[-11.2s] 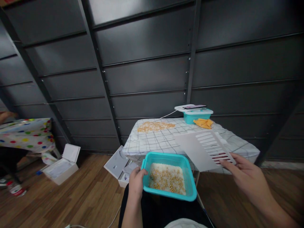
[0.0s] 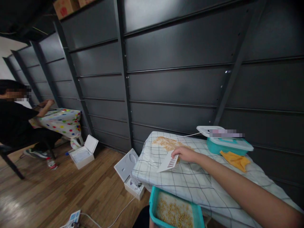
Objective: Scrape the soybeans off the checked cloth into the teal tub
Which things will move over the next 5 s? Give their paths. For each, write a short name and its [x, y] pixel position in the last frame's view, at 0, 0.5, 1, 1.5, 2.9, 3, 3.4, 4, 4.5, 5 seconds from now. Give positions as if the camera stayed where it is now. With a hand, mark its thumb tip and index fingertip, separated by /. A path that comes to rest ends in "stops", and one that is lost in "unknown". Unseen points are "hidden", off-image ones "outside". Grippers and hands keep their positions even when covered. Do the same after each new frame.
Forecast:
open teal plastic tub: hidden hidden [179, 214] [176, 207] [180, 211] [182, 213] [183, 213] [180, 213] [178, 210] [181, 213]
white slotted plastic scraper: [169, 161] [178, 171] [179, 157] [181, 152] [177, 156] [178, 160] [178, 169] [175, 170] [161, 170] [174, 181]
scattered yellow soybeans: [169, 144] [169, 144] [173, 154] [176, 153] [172, 151] [174, 152] [177, 154] [176, 156] [174, 152] [174, 154]
right hand: [179, 156]/[172, 159] [190, 164]/[182, 169] [193, 154]/[184, 154] [197, 157]/[190, 154] [191, 159]/[182, 152] [190, 161]/[182, 156] [191, 171]/[181, 165] [190, 167]/[179, 161] [173, 168]/[165, 166] [190, 172]/[181, 174]

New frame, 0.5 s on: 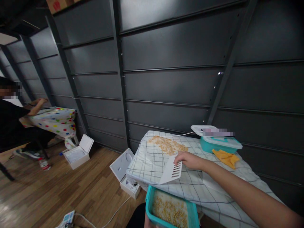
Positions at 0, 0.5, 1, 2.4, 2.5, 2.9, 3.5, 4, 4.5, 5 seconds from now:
open teal plastic tub: hidden [171, 211] [169, 204] [173, 208] [174, 210] [175, 210] [172, 210] [171, 207] [173, 210] [174, 211]
white slotted plastic scraper: [171, 169] [172, 155] [175, 151] [171, 154] [172, 159] [171, 168] [168, 168] [155, 169] [167, 180] [178, 165]
scattered yellow soybeans: [168, 145] [168, 153] [170, 152] [167, 150] [169, 151] [171, 153] [170, 155] [169, 151] [169, 153] [169, 155]
right hand: [183, 162]/[175, 167] [186, 153]/[177, 153] [189, 155]/[183, 153] [183, 158]/[176, 151] [183, 160]/[175, 154] [184, 169]/[174, 164] [182, 166]/[172, 160] [167, 167]/[159, 165] [182, 170]/[173, 172] [193, 167]/[185, 159]

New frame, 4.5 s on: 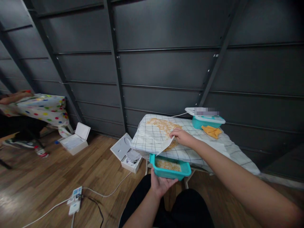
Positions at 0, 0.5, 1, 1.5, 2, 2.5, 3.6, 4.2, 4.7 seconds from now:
white slotted plastic scraper: [166, 145] [175, 133] [169, 140] [168, 145] [168, 141] [165, 147] [179, 139] [173, 144] [175, 147]
right hand: [178, 137]/[171, 139] [187, 133]/[181, 128] [179, 141]/[171, 137] [181, 147]/[173, 144] [180, 141]/[172, 137] [180, 147]/[171, 144] [192, 142]/[184, 137] [186, 148]/[177, 143] [187, 151]/[179, 144]

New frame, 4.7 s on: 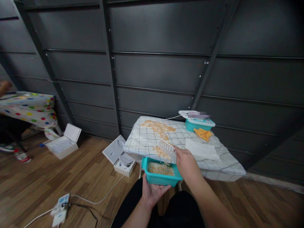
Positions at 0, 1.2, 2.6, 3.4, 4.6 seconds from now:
white slotted plastic scraper: [168, 151] [162, 153] [171, 140] [167, 141] [167, 145]
right hand: [179, 154]/[171, 147] [176, 155]/[166, 152] [182, 140]/[176, 137] [178, 143]/[170, 138] [178, 152]/[170, 142]

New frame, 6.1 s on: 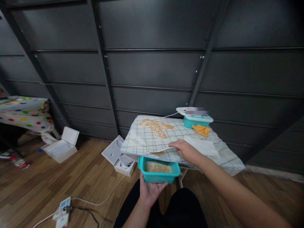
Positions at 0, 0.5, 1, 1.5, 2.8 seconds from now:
white slotted plastic scraper: [161, 149] [158, 142] [157, 148] [165, 149] [161, 149]
right hand: [178, 148]/[168, 146] [173, 142]/[164, 140] [173, 146]/[164, 145] [180, 145]/[170, 143] [173, 151]/[165, 145]

